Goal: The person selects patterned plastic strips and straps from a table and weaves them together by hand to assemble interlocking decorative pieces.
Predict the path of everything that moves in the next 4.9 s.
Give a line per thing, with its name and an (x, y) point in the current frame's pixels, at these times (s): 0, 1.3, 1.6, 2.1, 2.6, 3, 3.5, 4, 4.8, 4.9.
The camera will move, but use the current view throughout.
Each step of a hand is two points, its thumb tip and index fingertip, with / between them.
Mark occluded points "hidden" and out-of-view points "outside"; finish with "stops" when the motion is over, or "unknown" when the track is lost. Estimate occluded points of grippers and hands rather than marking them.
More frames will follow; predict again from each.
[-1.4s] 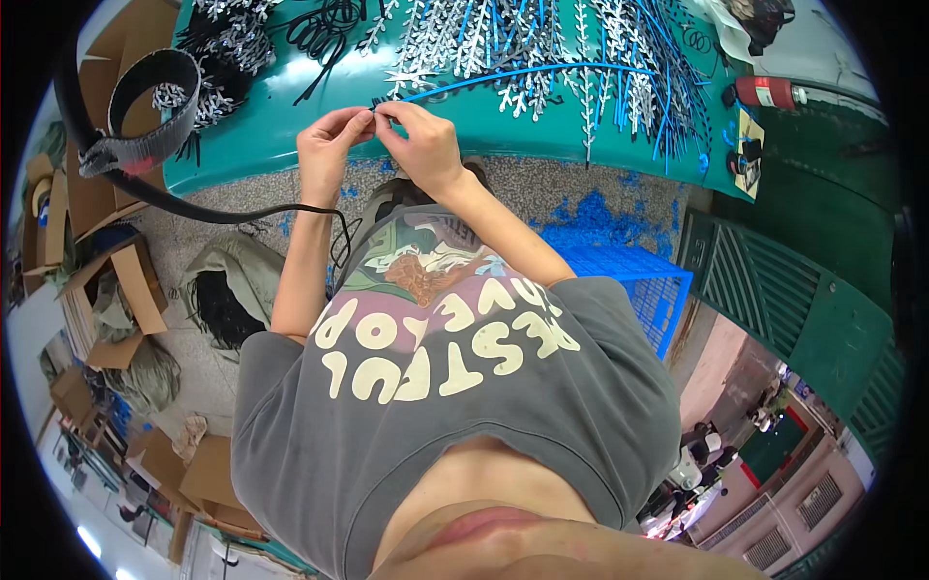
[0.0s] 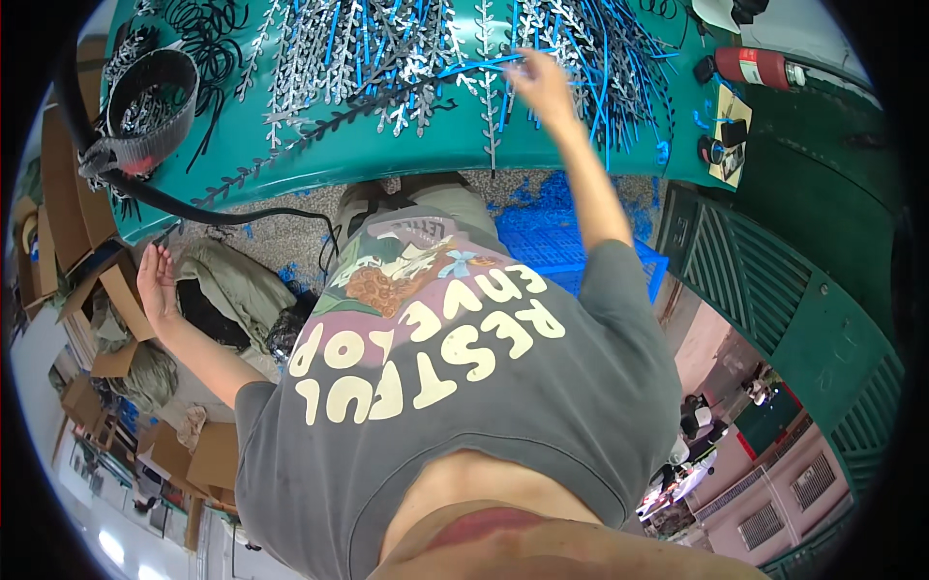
silver and black leaf-patterned strip: (305, 138) (175, 334) (200, 345) (276, 301) (333, 243) (317, 231) (324, 240) (326, 286) (344, 303) (340, 297)
black coiled strap: hidden hidden hidden hidden hidden (216, 15) (204, 22) (304, 230) (309, 257) (302, 266)
left hand: (150, 251)/(153, 244) (149, 366)/(151, 355) (188, 354)/(192, 351) (205, 311)/(217, 292) (320, 211)/(325, 201) (182, 17)/(184, 12) (185, 5)/outside (261, 225)/(275, 212) (280, 248)/(295, 240) (281, 259)/(297, 249)
right hand: (505, 72)/(515, 55) (473, 221)/(487, 208) (225, 325)/(207, 307) (265, 294)/(261, 288) (344, 228)/(341, 222) (338, 240)/(342, 236) (364, 223)/(363, 223) (323, 267)/(323, 256) (331, 310)/(335, 297) (316, 311)/(322, 298)

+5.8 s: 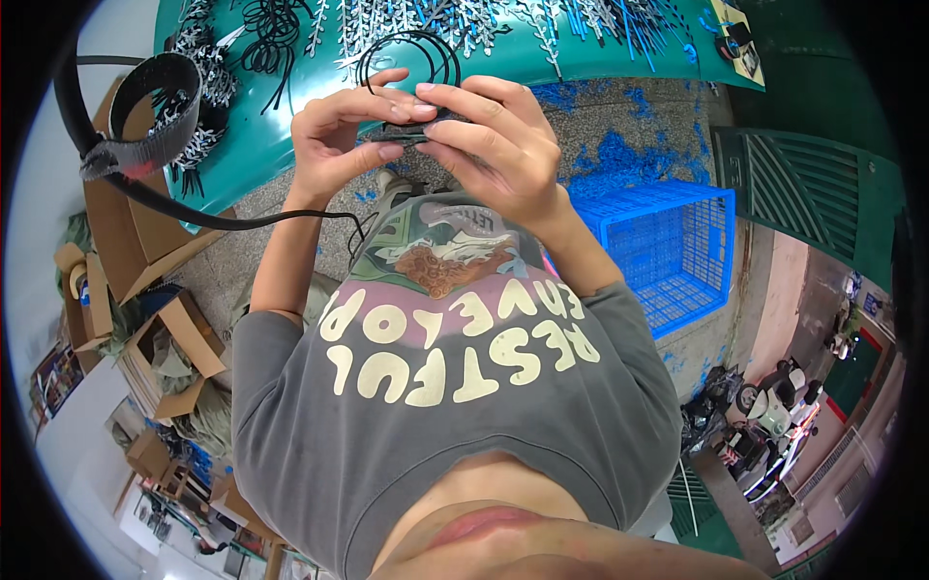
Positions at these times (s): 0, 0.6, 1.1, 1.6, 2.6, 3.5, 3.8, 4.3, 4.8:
silver and black leaf-patterned strip: (418, 133) (404, 135) (406, 84) (396, 81) (395, 73) (414, 107) (409, 97) (424, 100) (418, 98)
black coiled strap: (409, 70) (392, 71) (369, 98) (325, 90) (355, 110) (364, 123) (382, 144) (379, 113) (389, 128)
left hand: (401, 150)/(403, 117) (395, 152)/(391, 128) (355, 73)/(359, 65) (339, 55)/(341, 47) (293, 65)/(313, 52) (337, 62)/(357, 46) (374, 95)/(381, 71) (362, 105)/(356, 94) (354, 127)/(349, 117)
right hand: (431, 144)/(437, 128) (418, 145)/(426, 130) (435, 86)/(466, 27) (411, 97)/(416, 90) (416, 83)/(429, 59) (404, 107)/(403, 100) (402, 96)/(399, 90) (454, 112)/(456, 109) (449, 96)/(452, 94)

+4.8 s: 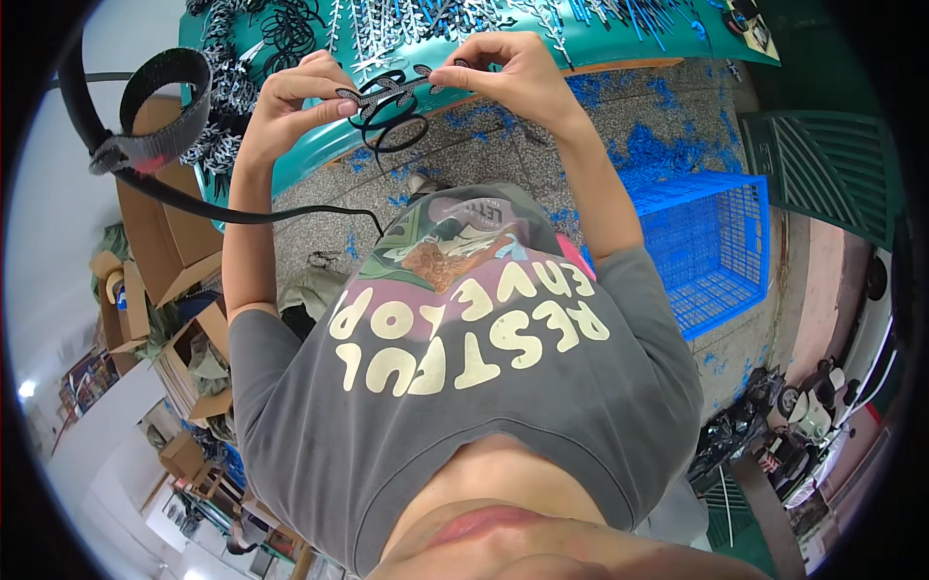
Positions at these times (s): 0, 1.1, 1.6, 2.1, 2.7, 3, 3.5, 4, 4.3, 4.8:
silver and black leaf-patterned strip: (412, 84) (411, 73) (424, 69) (428, 61) (428, 76) (423, 83) (417, 81) (405, 86) (401, 94) (395, 99)
black coiled strap: (390, 116) (423, 121) (421, 119) (430, 115) (433, 121) (426, 126) (406, 108) (407, 123) (406, 137) (397, 148)
left hand: (354, 115)/(350, 107) (371, 79)/(385, 79) (407, 79)/(405, 72) (418, 70)/(405, 78) (405, 83)/(404, 84) (410, 94)/(409, 82) (386, 94)/(386, 86) (377, 111)/(376, 104) (367, 127)/(375, 116) (370, 117)/(383, 115)
right hand: (441, 79)/(445, 78) (442, 75)/(435, 74) (439, 74)/(437, 69) (430, 81)/(434, 70) (455, 88)/(444, 69) (437, 97)/(433, 75) (464, 86)/(462, 83) (454, 84)/(464, 76) (448, 88)/(451, 83) (434, 105)/(432, 86)

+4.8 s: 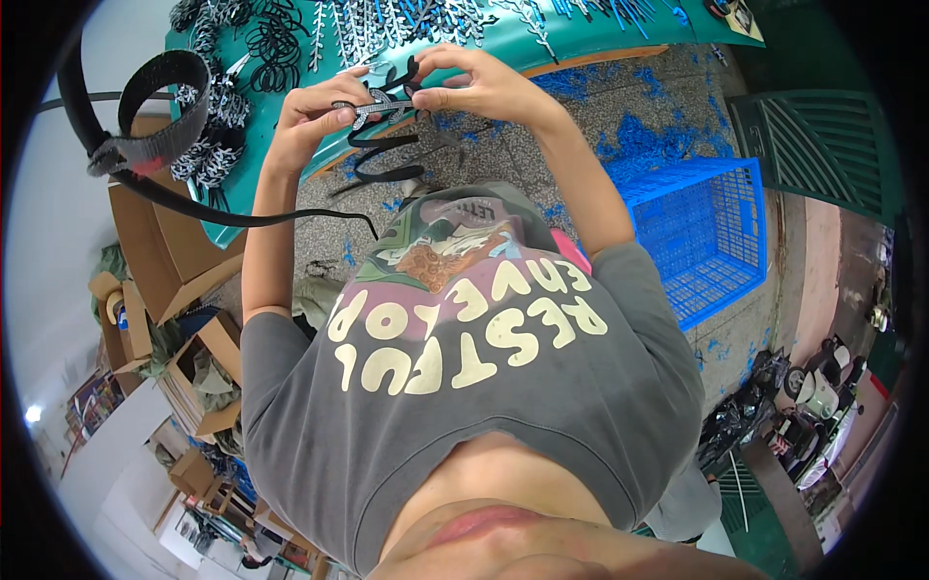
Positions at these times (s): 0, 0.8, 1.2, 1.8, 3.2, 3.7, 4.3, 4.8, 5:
silver and black leaf-patterned strip: (380, 101) (391, 70) (396, 81) (392, 84) (379, 78) (368, 85) (377, 94) (374, 82) (371, 84)
black coiled strap: (385, 149) (410, 120) (408, 120) (411, 136) (402, 125) (398, 131) (414, 136) (386, 129) (369, 128)
left hand: (357, 121)/(369, 117) (383, 99)/(387, 87) (365, 101)/(367, 100) (363, 122)/(368, 114) (364, 107)/(360, 95) (356, 128)/(349, 115) (349, 132)/(361, 102) (361, 118)/(361, 105) (355, 120)/(349, 106)
right hand: (419, 105)/(416, 87) (404, 94)/(410, 76) (448, 81)/(446, 85) (437, 87)/(445, 76) (444, 82)/(452, 76) (430, 79)/(435, 71) (411, 101)/(415, 98) (416, 66)/(412, 75) (436, 85)/(440, 79)

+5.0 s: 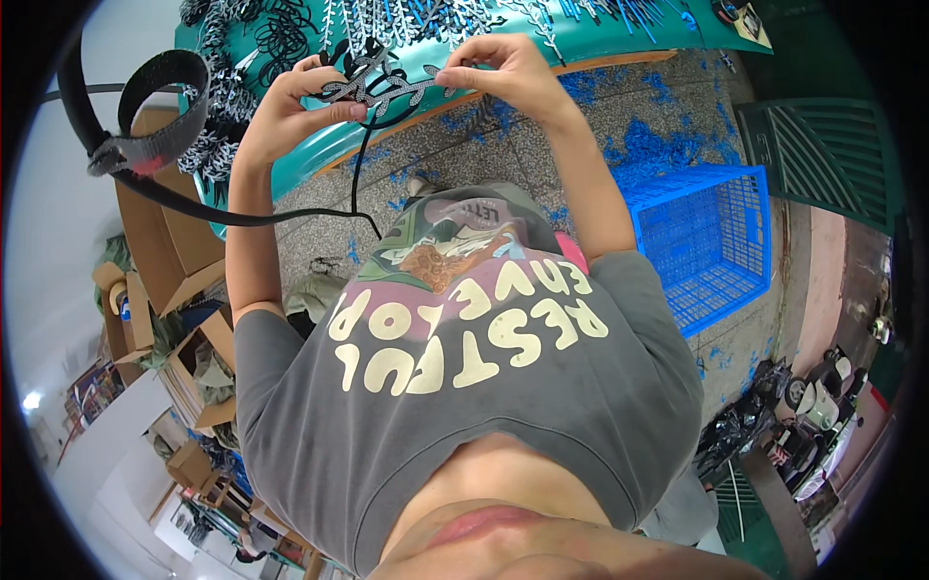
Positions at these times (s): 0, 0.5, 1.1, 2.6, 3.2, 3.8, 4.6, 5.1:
silver and black leaf-patterned strip: (377, 83) (378, 85) (396, 65) (389, 80) (381, 64) (394, 76) (382, 90) (392, 87)
black coiled strap: (374, 126) (388, 132) (416, 109) (406, 122) (396, 103) (403, 112) (417, 133) (430, 132)
left hand: (360, 118)/(355, 104) (359, 129)/(355, 110) (377, 97)/(384, 78) (373, 125)/(369, 114) (388, 111)/(391, 95) (388, 115)/(386, 96) (380, 145)/(384, 120) (331, 132)/(378, 80)
right hand: (442, 84)/(446, 79) (438, 79)/(441, 69) (439, 64)/(434, 59) (438, 83)/(437, 67) (417, 86)/(419, 74) (475, 78)/(482, 71) (446, 89)/(449, 80) (450, 92)/(455, 90)

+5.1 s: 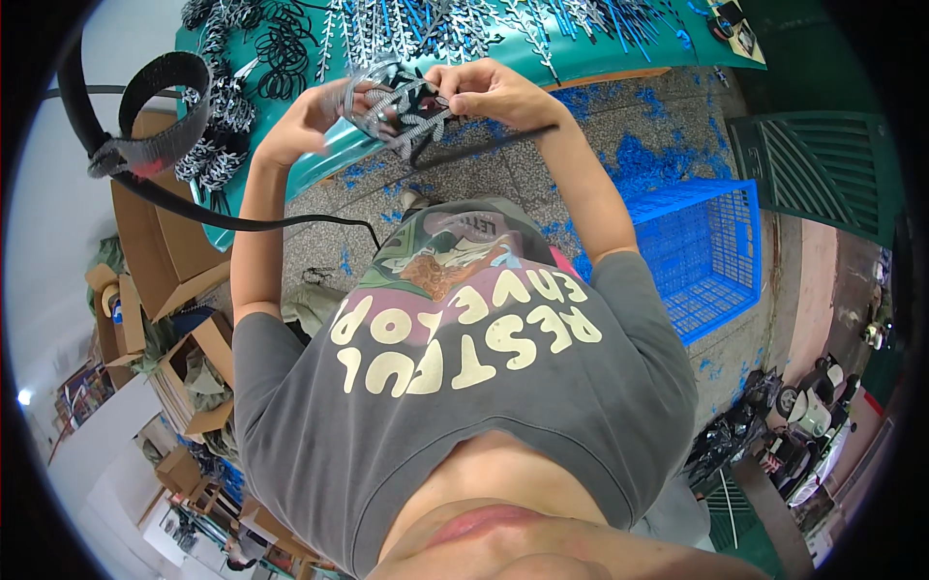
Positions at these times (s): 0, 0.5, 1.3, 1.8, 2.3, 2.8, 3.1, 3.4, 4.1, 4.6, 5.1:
silver and black leaf-patterned strip: (392, 107) (392, 84) (396, 90) (386, 100) (381, 111) (385, 100) (384, 76) (387, 72) (386, 94) (380, 104) (382, 93)
black coiled strap: (428, 152) (409, 136) (413, 136) (409, 149) (403, 157) (425, 142) (418, 119) (421, 112) (400, 134) (393, 147) (374, 107)
left hand: (333, 151)/(378, 99) (398, 130)/(398, 113) (404, 140)/(399, 120) (397, 154)/(386, 138) (389, 163)/(375, 149) (375, 165)/(372, 127) (397, 104)/(390, 93) (399, 102)/(397, 89) (391, 128)/(396, 117) (392, 148)/(387, 137) (371, 155)/(376, 115)
right hand: (448, 113)/(453, 111) (467, 62)/(474, 56) (486, 37)/(477, 32) (466, 50)/(454, 49) (471, 54)/(462, 52) (423, 85)/(426, 62) (405, 87)/(418, 63) (409, 97)/(437, 58) (456, 41)/(448, 38) (429, 49)/(435, 59) (415, 68)/(416, 61)

